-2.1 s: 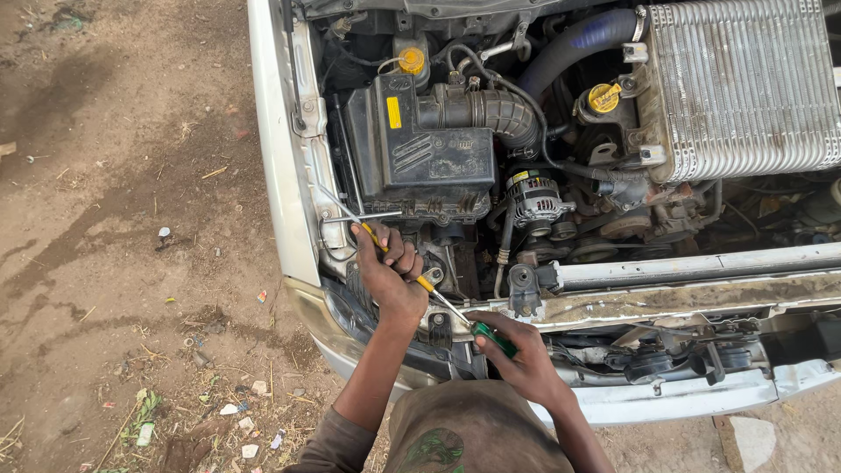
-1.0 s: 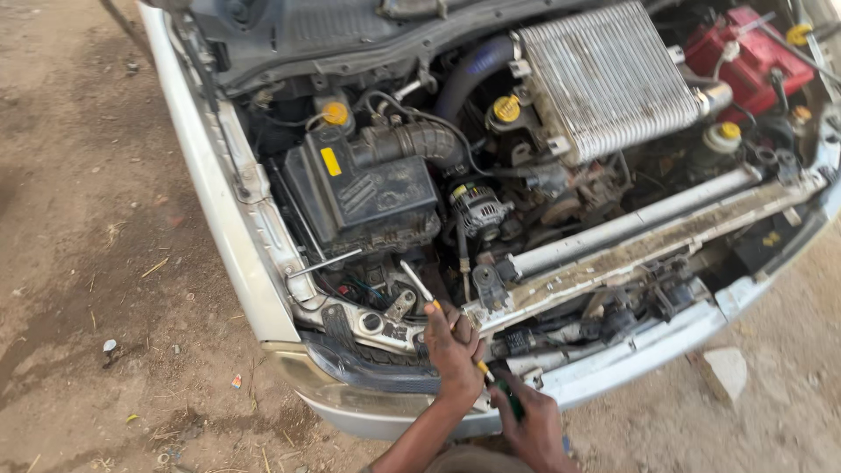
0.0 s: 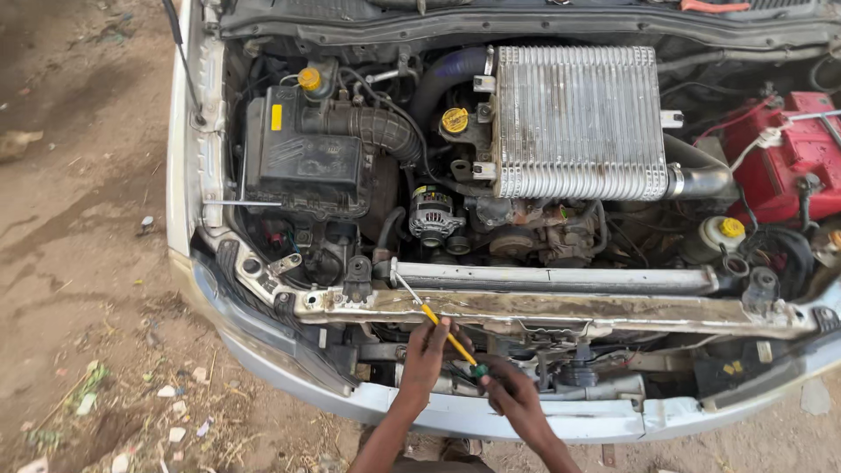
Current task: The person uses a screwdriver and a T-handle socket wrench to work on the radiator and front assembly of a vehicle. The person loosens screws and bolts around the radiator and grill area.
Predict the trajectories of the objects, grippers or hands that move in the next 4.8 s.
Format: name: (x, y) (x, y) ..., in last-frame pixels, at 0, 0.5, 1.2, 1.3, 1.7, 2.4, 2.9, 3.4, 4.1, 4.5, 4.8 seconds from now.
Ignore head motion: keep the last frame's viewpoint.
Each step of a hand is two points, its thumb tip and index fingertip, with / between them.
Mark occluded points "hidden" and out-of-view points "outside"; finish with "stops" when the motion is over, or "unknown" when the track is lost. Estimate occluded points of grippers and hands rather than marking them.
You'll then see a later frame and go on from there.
screwdriver with green handle and yellow shaft: (459, 347) (442, 338) (481, 270) (484, 257) (459, 223) (365, 29) (353, 16) (342, 10) (349, 33) (346, 9) (347, 6)
left hand: (440, 318)/(454, 330) (423, 309)/(430, 305) (427, 228)/(428, 218) (430, 217)/(425, 201) (416, 170)/(410, 159) (370, 66)/(366, 62) (363, 72)/(363, 69) (360, 70)/(361, 65) (360, 72)/(360, 70) (362, 75)/(362, 74) (363, 74)/(359, 77)
right hand: (484, 379)/(477, 360) (460, 369)/(463, 349) (514, 300)/(517, 285) (519, 286)/(522, 269) (479, 254)/(484, 228) outside outside outside outside outside outside

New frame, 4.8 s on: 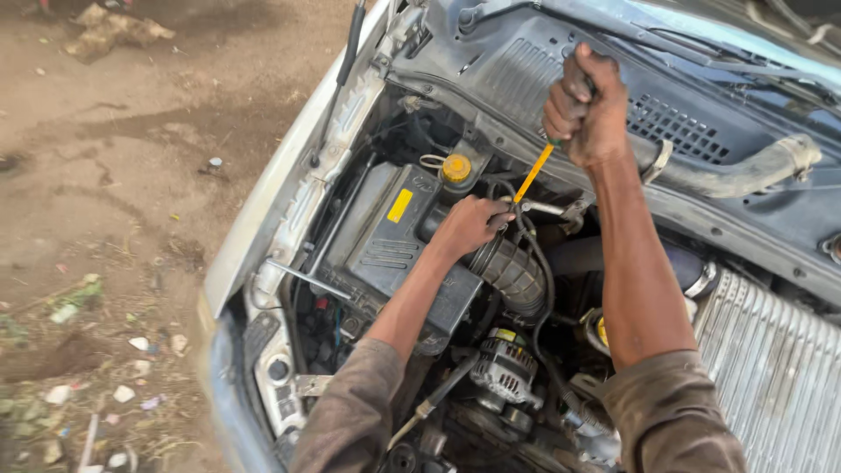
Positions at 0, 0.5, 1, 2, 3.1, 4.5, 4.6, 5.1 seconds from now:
screwdriver with green handle and yellow shaft: (544, 155) (534, 177) (542, 173) (532, 200) (536, 186) (572, 208) (575, 209) outside
left hand: (510, 217)/(502, 215) (512, 221)/(513, 215) (515, 223)/(510, 221) (517, 226)/(513, 220) (634, 101)/(645, 114) (602, 128)/(592, 78) (567, 295)/(525, 217) outside
right hand: (588, 39)/(589, 96) (590, 51)/(575, 113) (585, 68)/(592, 123) (597, 74)/(577, 137) (601, 90)/(598, 95) (566, 123)/(563, 96) (618, 171)/(619, 168) outside

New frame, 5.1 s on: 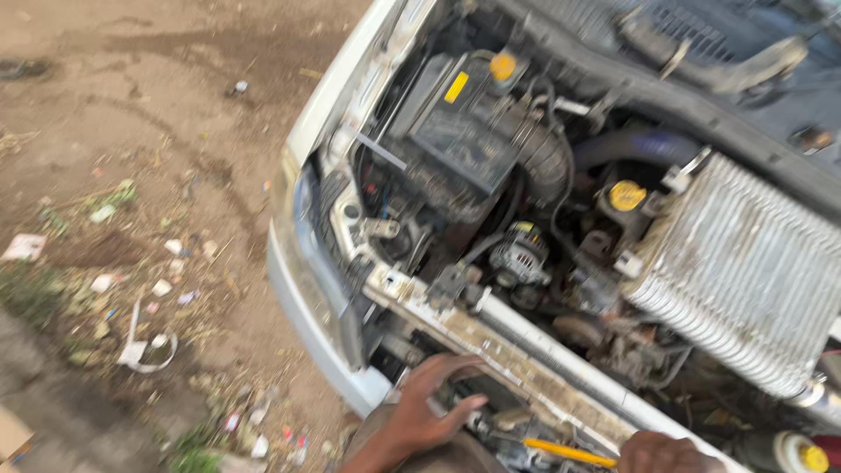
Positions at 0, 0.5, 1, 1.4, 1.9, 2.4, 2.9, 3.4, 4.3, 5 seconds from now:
screwdriver with green handle and yellow shaft: (598, 460) outside outside outside outside outside outside outside outside outside
left hand: (478, 405)/(471, 363) outside outside outside outside/(562, 455) (548, 369)/(532, 385) (541, 348)/(530, 368) (546, 344)/(535, 369) (575, 342)/(564, 332) (572, 326)/(553, 299)
right hand: (697, 445)/(681, 460) outside outside outside outside outside outside outside outside outside

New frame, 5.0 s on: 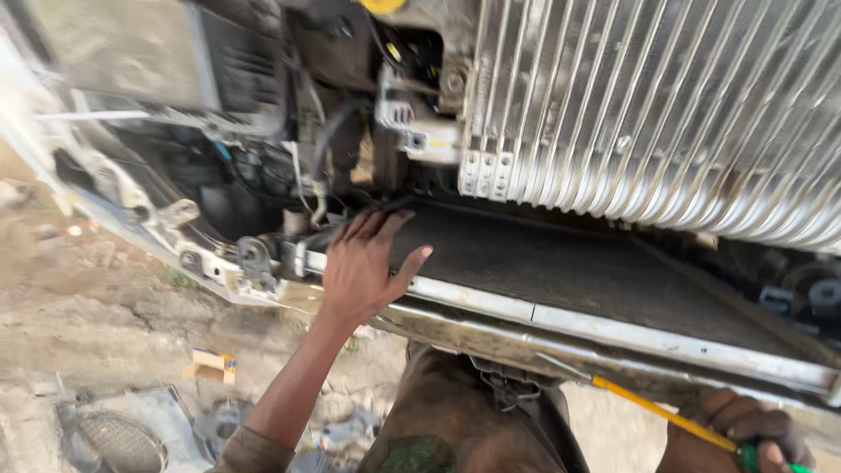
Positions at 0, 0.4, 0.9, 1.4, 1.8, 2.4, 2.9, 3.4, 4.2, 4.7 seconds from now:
screwdriver with green handle and yellow shaft: (696, 430) (683, 441) (692, 471) (707, 435) (711, 409) (762, 347) (578, 398) (302, 264) (279, 402) (292, 293)
metal T-handle socket wrench: (133, 82) (133, 82) (133, 82) (133, 82) (133, 82) (133, 82) (133, 82) (133, 82) (132, 13) (131, 204)
left hand: (426, 250)/(404, 212) (378, 219)/(379, 216) (343, 226)/(336, 219) (357, 229)/(343, 228) (306, 246)/(302, 236) (297, 231)/(285, 219) outside/(403, 469) (231, 368)/(246, 352) (233, 423)/(241, 423) (223, 359)/(240, 346)
right hand: (780, 446)/(744, 439) (763, 455)/(735, 442) outside/(722, 468) outside outside (829, 461)/(810, 445) outside (367, 415)/(369, 410) (159, 84)/(159, 61) (172, 279)/(199, 300)

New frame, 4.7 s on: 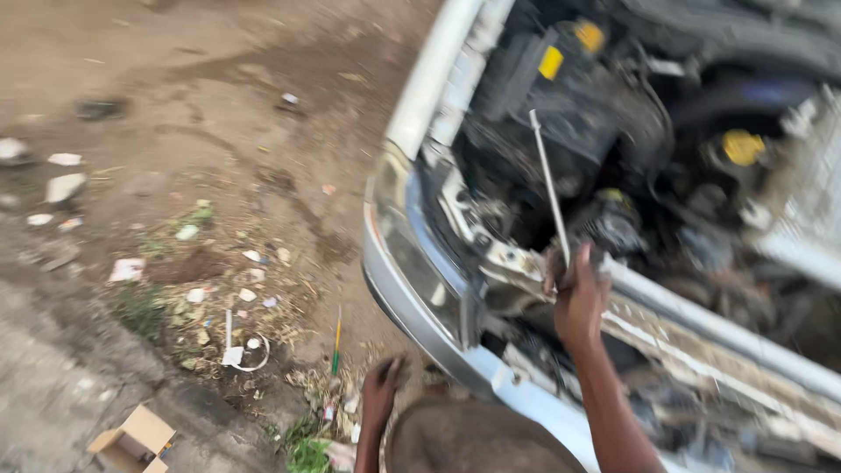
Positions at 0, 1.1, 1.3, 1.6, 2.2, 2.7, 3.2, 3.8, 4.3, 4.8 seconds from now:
metal T-handle socket wrench: (552, 197) (549, 409) (550, 410) (537, 402) (523, 392) (516, 384) (517, 380) (516, 385) (498, 437) outside
left hand: (396, 362)/(402, 357) (570, 369)/(574, 365) (572, 384)/(571, 390) (538, 437)/(536, 434) (496, 453)/(512, 452) (483, 454)/(484, 446) (490, 459)/(491, 450) (491, 458)/(492, 452) (474, 420)/(475, 420) (504, 317)/(502, 313)
right hand: (588, 253)/(574, 278) (534, 463)/(549, 443) (534, 452)/(547, 436) (523, 448)/(535, 437) (513, 431)/(522, 430) (523, 420)/(520, 427) (535, 423)/(519, 438) (520, 435)/(522, 424) outside/(489, 466) outside

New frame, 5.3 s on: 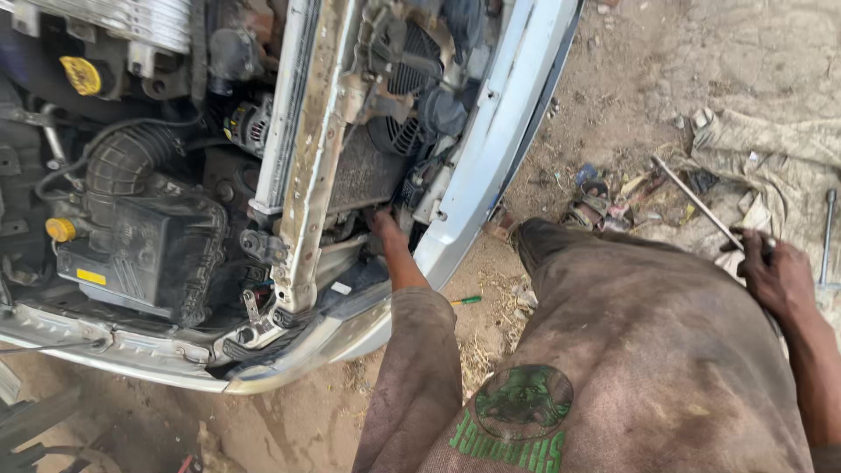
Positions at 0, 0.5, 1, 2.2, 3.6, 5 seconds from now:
metal T-handle socket wrench: (707, 212) (686, 202) (705, 211) (729, 54) outside outside
left hand: (387, 201)/(375, 196) (376, 222)/(356, 223) (358, 187)/(356, 178) (512, 142)/(513, 145) outside outside
right hand: (750, 235)/(732, 243) (728, 213)/(716, 213) (745, 206)/(727, 210) (770, 70)/(745, 92) outside outside

